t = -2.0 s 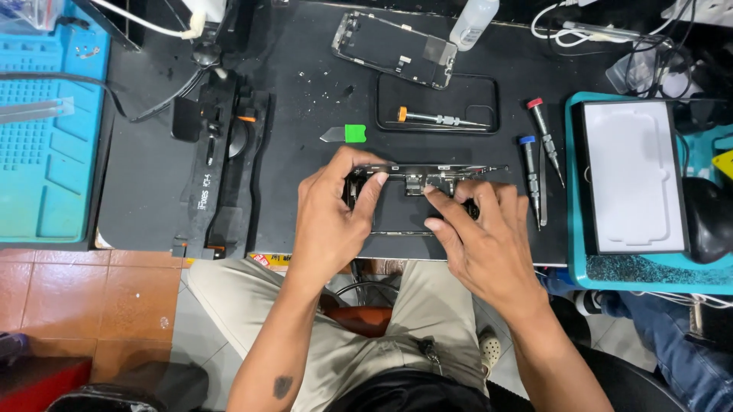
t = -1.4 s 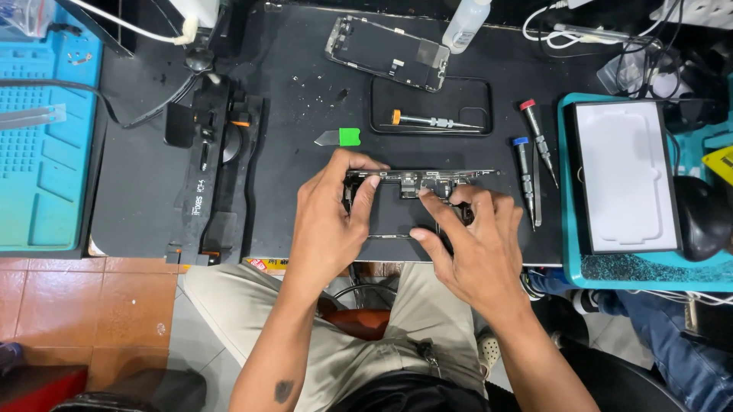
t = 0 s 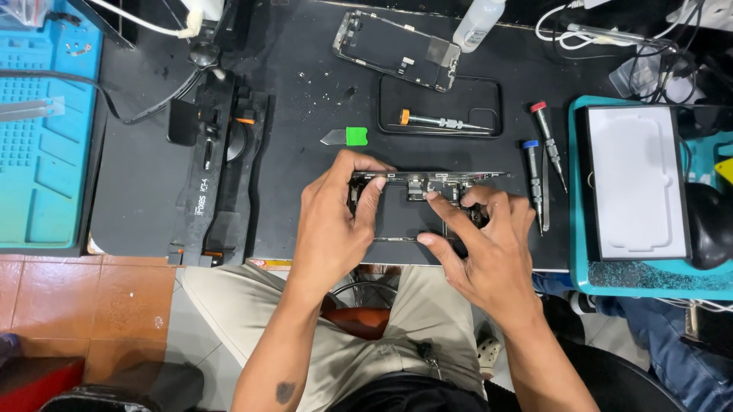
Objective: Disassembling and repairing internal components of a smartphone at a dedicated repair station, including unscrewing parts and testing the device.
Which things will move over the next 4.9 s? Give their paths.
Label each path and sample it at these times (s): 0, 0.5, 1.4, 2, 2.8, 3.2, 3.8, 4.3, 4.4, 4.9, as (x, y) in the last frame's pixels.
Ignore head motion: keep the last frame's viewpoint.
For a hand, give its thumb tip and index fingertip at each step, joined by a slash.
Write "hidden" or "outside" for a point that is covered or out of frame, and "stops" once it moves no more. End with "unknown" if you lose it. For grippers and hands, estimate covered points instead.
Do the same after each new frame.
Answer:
right hand: (423, 236)/(428, 204) (422, 235)/(428, 203) (419, 239)/(428, 204) (416, 238)/(429, 200) (413, 242)/(417, 200) (402, 242)/(416, 205) (408, 246)/(417, 205) (399, 241)/(416, 204) stops

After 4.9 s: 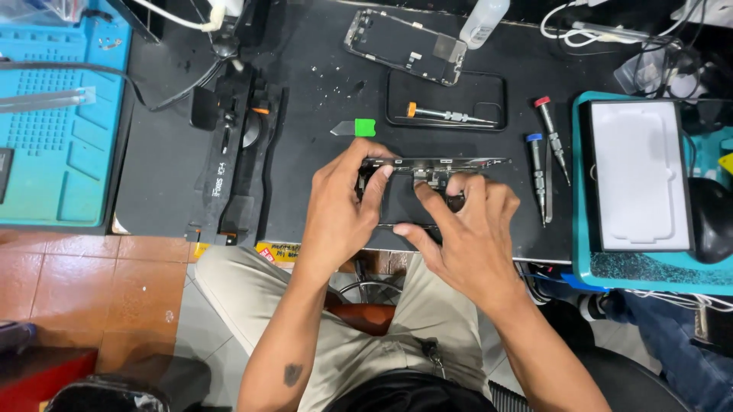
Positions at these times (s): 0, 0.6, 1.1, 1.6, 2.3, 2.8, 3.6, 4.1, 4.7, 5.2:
black smartphone: (426, 191) (431, 191) (434, 190) (428, 198) (457, 208) (471, 216) (464, 206) (469, 209) (458, 212) (453, 208)
left hand: (387, 168)/(395, 163) (364, 219)/(389, 203) (378, 230)/(390, 198) (404, 235)/(416, 178) (479, 246)/(435, 197) (453, 234)/(432, 171) (450, 216)/(438, 144) (453, 217)/(440, 145) (431, 183)/(423, 143) (424, 186)/(416, 143)
right hand: (401, 226)/(418, 190) (519, 268)/(538, 260) (469, 242)/(510, 198) (516, 252)/(541, 235) (465, 285)/(491, 252) (467, 278)/(502, 228) (559, 289)/(571, 295) (617, 310)/(622, 316) (429, 228)/(476, 169) (435, 234)/(461, 167)

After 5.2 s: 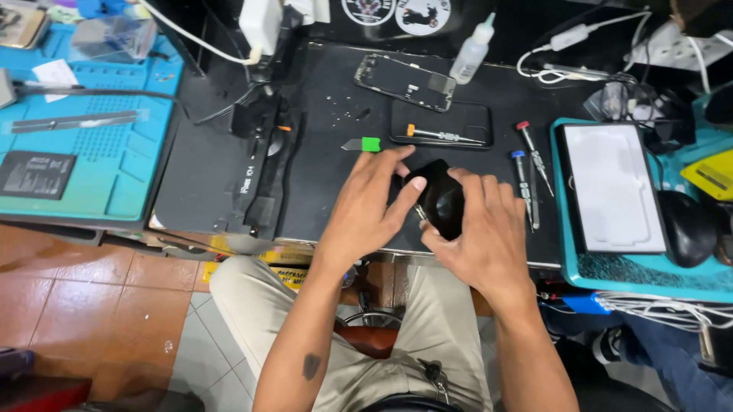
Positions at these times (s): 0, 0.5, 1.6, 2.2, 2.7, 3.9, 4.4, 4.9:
left hand: (420, 185)/(413, 151) (421, 185)/(415, 152) (404, 307)/(397, 307) (371, 308)/(362, 299) stops
right hand: (432, 235)/(453, 174) (430, 234)/(450, 178) (429, 226)/(457, 179) (427, 223)/(460, 179) stops

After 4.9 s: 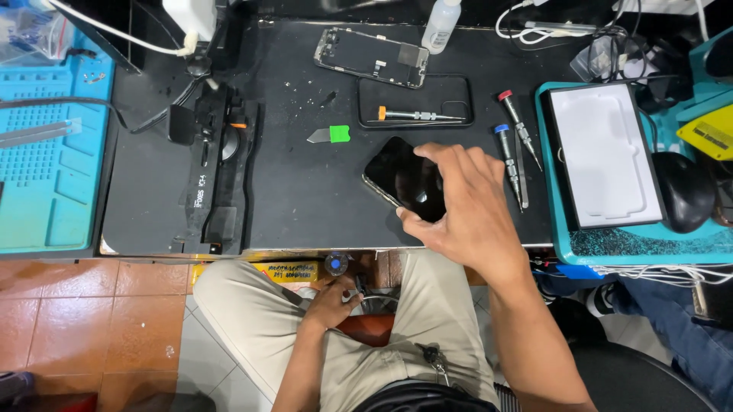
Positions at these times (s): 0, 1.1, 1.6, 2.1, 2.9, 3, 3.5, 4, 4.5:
white charging cable: hidden (728, 279) (721, 270) (700, 275) outside outside outside outside outside
right hand: (403, 214)/(418, 156) outside outside outside outside outside outside outside outside

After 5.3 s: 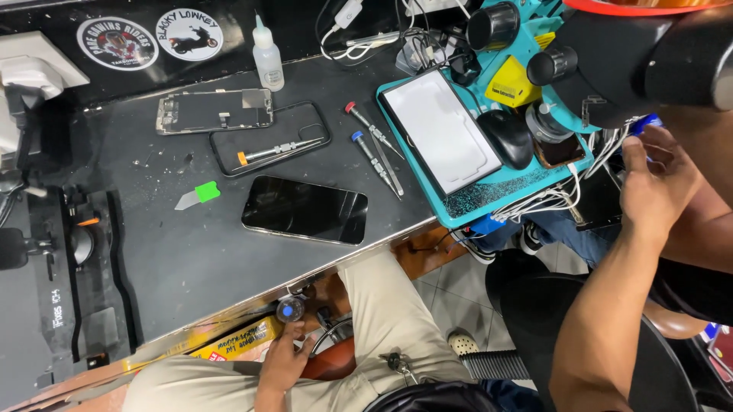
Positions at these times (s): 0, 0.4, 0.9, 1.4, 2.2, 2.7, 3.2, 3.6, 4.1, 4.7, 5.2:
black smartphone: (305, 211) (305, 211) (305, 211) (305, 211) (305, 211) (305, 211) (306, 213) (305, 215) (303, 227) (298, 228) (296, 233)
white charging cable: (613, 147) (611, 145) (617, 169) (556, 277) (544, 283) (402, 233) (377, 225) (373, 229) (363, 252) (360, 250) (375, 258)
left hand: (316, 334)/(305, 326) (315, 334)/(305, 326) (316, 334)/(306, 326) (314, 338)/(305, 329) (334, 334)/(328, 317) (289, 255)/(262, 229) (295, 240)/(249, 201) (288, 242)/(243, 204) (283, 254)/(235, 208) (280, 257)/(227, 209) (269, 334)/(265, 326)
right hand: (631, 138)/(639, 132) (635, 139)/(647, 134) (625, 212)/(627, 222) (548, 255)/(588, 255) (597, 327)/(594, 328) (402, 239)/(397, 229) (384, 224)/(386, 223) (379, 229)/(380, 229) (367, 249)/(367, 253) (363, 253)/(366, 251) (395, 272)/(400, 261)

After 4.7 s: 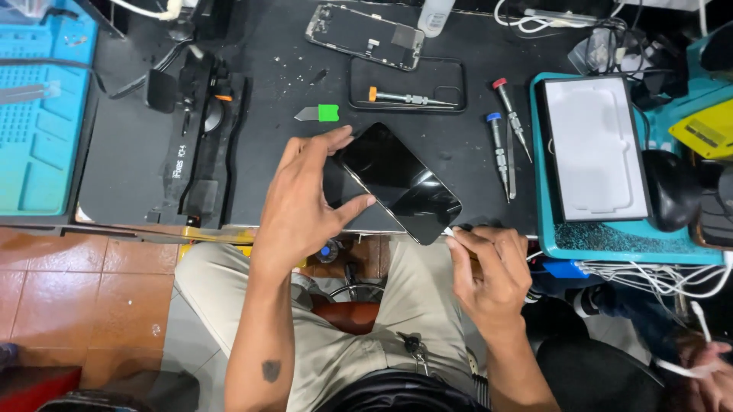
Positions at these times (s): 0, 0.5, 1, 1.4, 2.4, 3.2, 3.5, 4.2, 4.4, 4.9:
white charging cable: (450, 232) (461, 247) stops
left hand: (373, 202)/(348, 134) (339, 269)/(337, 260) (340, 283)/(335, 281) (345, 271)/(333, 257) stops
right hand: (452, 236)/(456, 235) (477, 270)/(487, 262) (425, 259)/(468, 199) (416, 264)/(458, 198) (417, 266)/(458, 200) (418, 262)/(456, 200) (419, 261)/(456, 200) (421, 258)/(457, 203) stops

